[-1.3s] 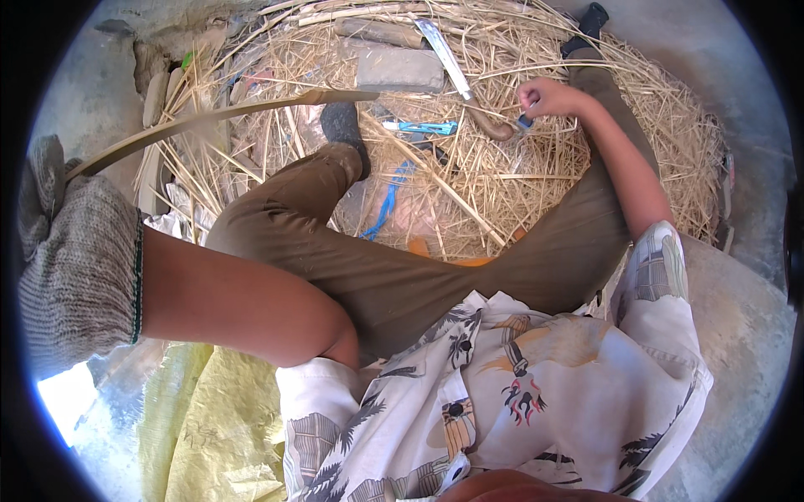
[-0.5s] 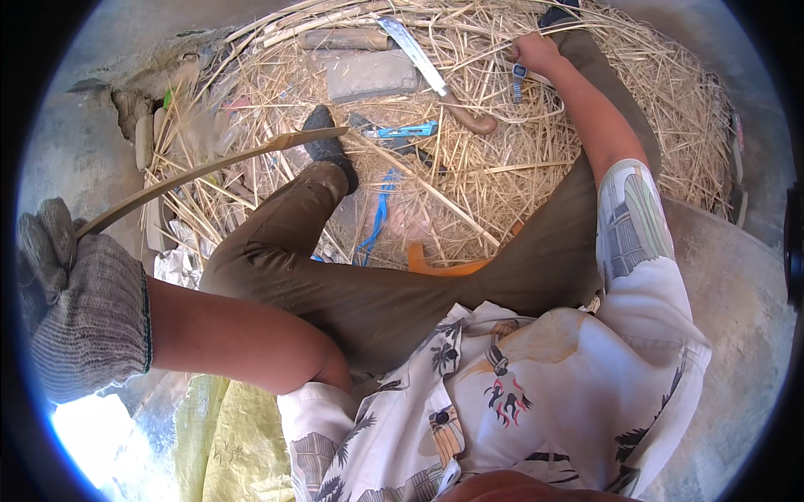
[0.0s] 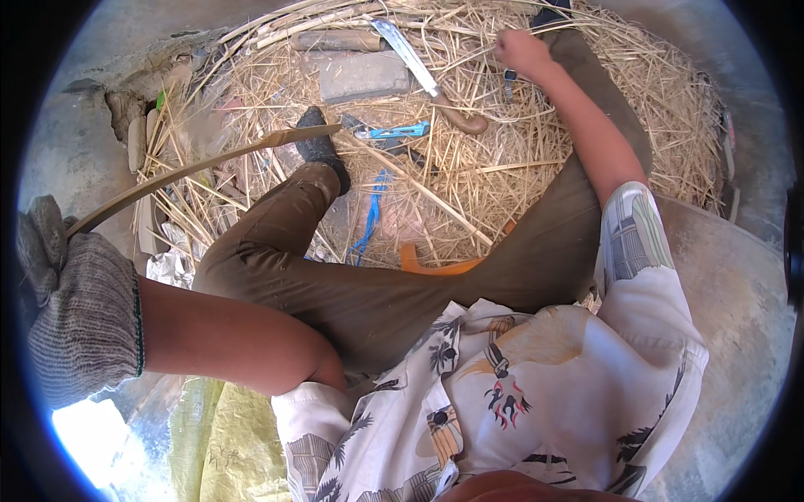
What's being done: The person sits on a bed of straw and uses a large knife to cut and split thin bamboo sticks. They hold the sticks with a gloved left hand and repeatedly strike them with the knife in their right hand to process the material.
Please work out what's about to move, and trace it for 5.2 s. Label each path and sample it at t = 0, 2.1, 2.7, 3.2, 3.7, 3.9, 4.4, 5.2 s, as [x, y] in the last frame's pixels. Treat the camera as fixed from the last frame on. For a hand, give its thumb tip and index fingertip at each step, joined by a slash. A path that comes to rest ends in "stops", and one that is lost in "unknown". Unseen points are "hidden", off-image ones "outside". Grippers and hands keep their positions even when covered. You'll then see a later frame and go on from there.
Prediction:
large knife with curved wooden handle: [425, 78] [425, 78] [425, 78] [425, 78] [425, 78] [425, 78] [401, 82] [401, 83]
long bamboo strip: [161, 182] [133, 221] [140, 201] [141, 203] [144, 195] [145, 192] [133, 199] [155, 165]
digital wristwatch: [510, 77] [513, 66] [512, 61] [513, 63] [510, 57] stops
right hand: [499, 57]/[500, 53] [507, 65]/[517, 74] [511, 58]/[514, 57] [515, 61]/[515, 59] [513, 51]/[513, 52] [515, 53]/[515, 54] [386, 152]/[408, 151] [509, 57]/[526, 62]

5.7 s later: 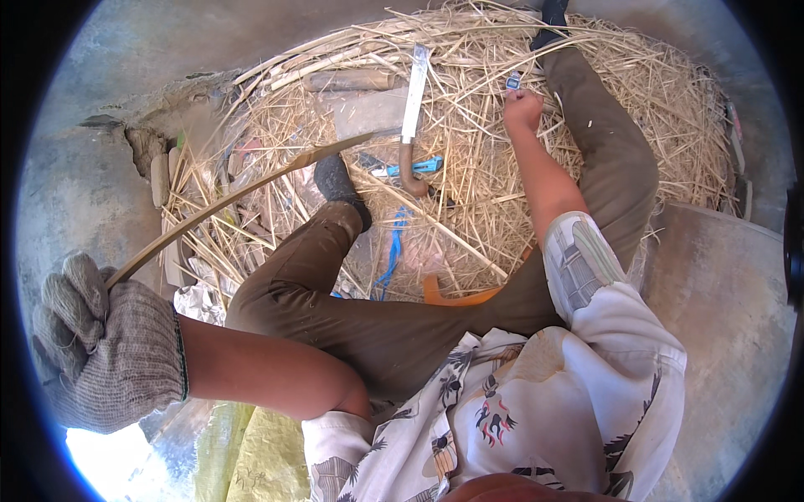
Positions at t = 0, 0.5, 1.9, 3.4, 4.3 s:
large knife with curved wooden handle: [411, 119] [411, 119] [390, 104] [335, 141] [347, 137]
long bamboo strip: [191, 222] [191, 221] [140, 259] [142, 261] [161, 254]
digital wristwatch: [513, 84] [517, 90] [519, 99] stops
right hand: [509, 93]/[514, 95] [518, 101]/[520, 100] [410, 197]/[420, 202] [401, 212]/[410, 210] [397, 222]/[408, 221]

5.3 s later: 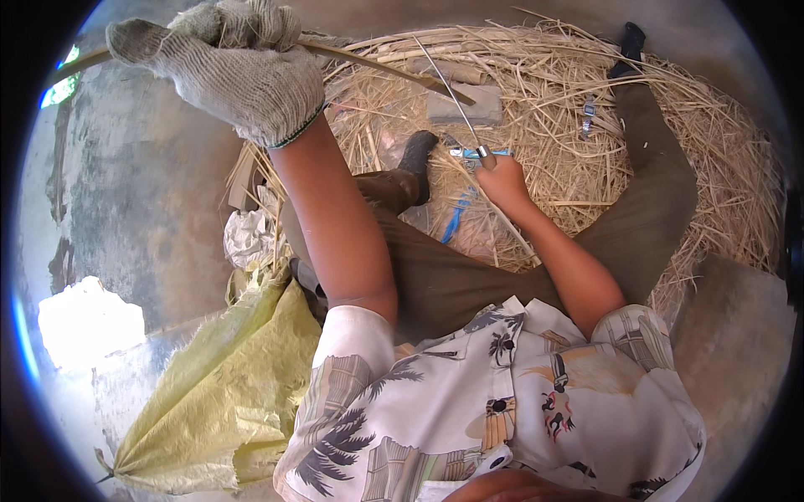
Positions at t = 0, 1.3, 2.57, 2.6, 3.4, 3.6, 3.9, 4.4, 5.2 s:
large knife with curved wooden handle: [462, 113] [450, 113] [455, 90] [451, 89] [443, 97] [440, 97] [439, 97] [480, 137] [526, 111]
long bamboo strip: [317, 48] [265, 88] [324, 49] [322, 50] [317, 52] [316, 52] [309, 54] [332, 83] [338, 111]
left hand: [115, 73]/[212, 56] [68, 195]/[134, 161] [122, 80]/[217, 66] [122, 80]/[216, 66] [96, 100]/[204, 68] [113, 91]/[210, 70] [117, 84]/[210, 68] [138, 19]/outside [164, 11]/[224, 7]
right hand: [482, 170]/[485, 175] [480, 167]/[486, 174] [471, 161]/[479, 167] [473, 162]/[480, 168] [465, 177]/[477, 186] [465, 180]/[478, 188] [470, 186]/[481, 193] [500, 214]/[512, 224] [516, 202]/[524, 214]

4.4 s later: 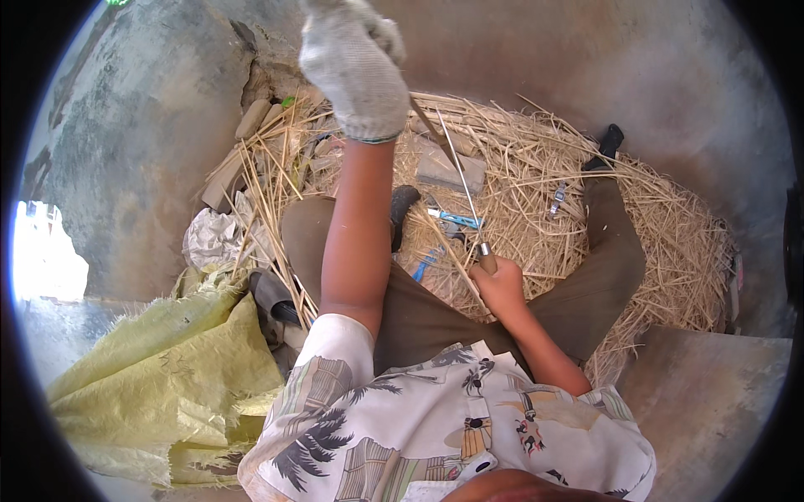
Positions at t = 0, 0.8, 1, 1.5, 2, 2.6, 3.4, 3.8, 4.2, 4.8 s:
large knife with curved wooden handle: [469, 198] [513, 184] [493, 207] [480, 196] [486, 231] [495, 222] [485, 209] [461, 185] [455, 189] [471, 203]
long bamboo strip: [418, 113] [408, 136] [412, 137] [401, 124] [405, 118] [403, 120] [422, 122] [415, 124] [415, 125] [438, 144]
left hand: outside outside/[364, 10] outside/[365, 7] outside outside outside/[340, 21] outside/[360, 14] outside/[367, 4] outside/[358, 11] outside/[420, 3]
right hand: [472, 268]/[480, 277] [488, 259]/[493, 270] [483, 258]/[491, 271] [472, 280]/[488, 282] [481, 268]/[486, 274] [484, 259]/[487, 267] [479, 271]/[491, 272] [471, 257]/[479, 263] [464, 257]/[473, 266] [470, 277]/[478, 273]

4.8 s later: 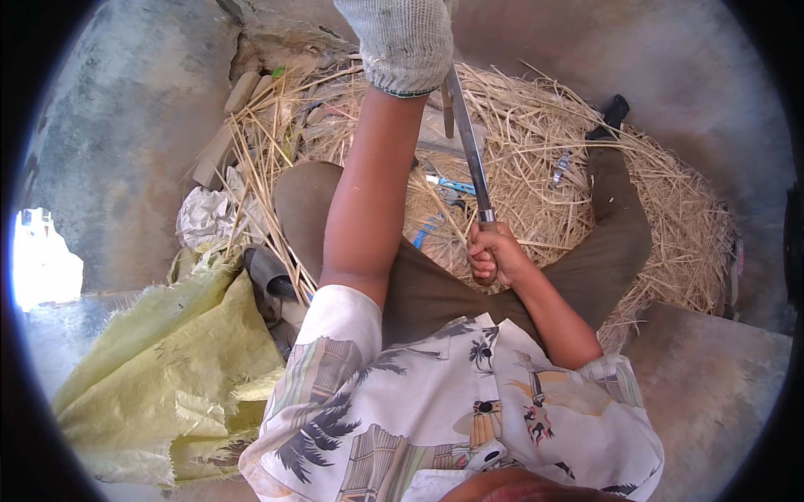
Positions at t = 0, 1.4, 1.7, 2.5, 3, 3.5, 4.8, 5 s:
large knife with curved wooden handle: [475, 169] [506, 137] [474, 192] [461, 161] [460, 150] [465, 171] [442, 135] [460, 165]
long bamboo strip: [446, 100] [373, 85] [380, 84] [397, 80] [388, 74] [406, 80] [381, 62] [386, 57]
right hand: [474, 247]/[482, 243] [485, 219]/[492, 229] [472, 235]/[477, 244] [469, 224]/[477, 236] [468, 221]/[475, 232] [465, 226]/[475, 233] [453, 201]/[462, 212] [457, 203]/[462, 213]

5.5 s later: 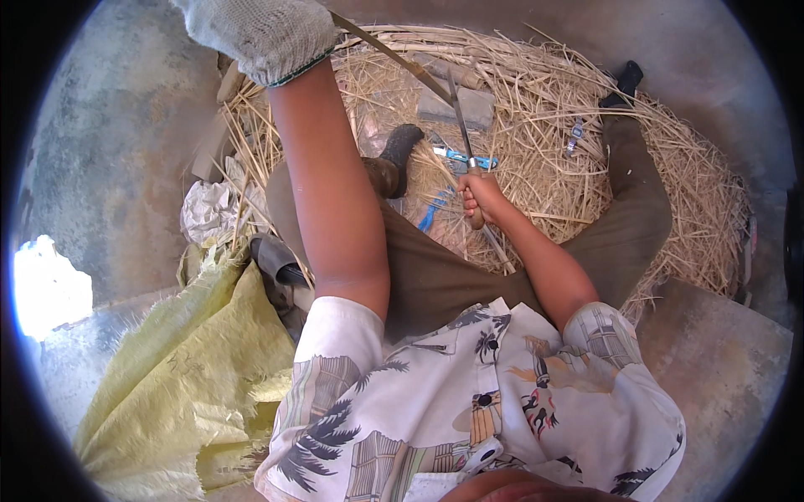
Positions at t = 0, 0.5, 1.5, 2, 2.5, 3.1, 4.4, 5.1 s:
large knife with curved wooden handle: [465, 138] [478, 147] [462, 138] [485, 156] [466, 159] [516, 124] [502, 132] [472, 127]
long bamboo strip: [354, 30] [344, 32] [365, 40] [410, 34] [346, 14] [332, 45] [361, 39] [386, 43]
right hand: [459, 181]/[468, 189] [481, 187]/[484, 194] [484, 212]/[495, 224] [488, 244]/[499, 238] [477, 252]/[489, 247] [502, 207]/[514, 210] [492, 191]/[499, 196] [479, 192]/[486, 201]

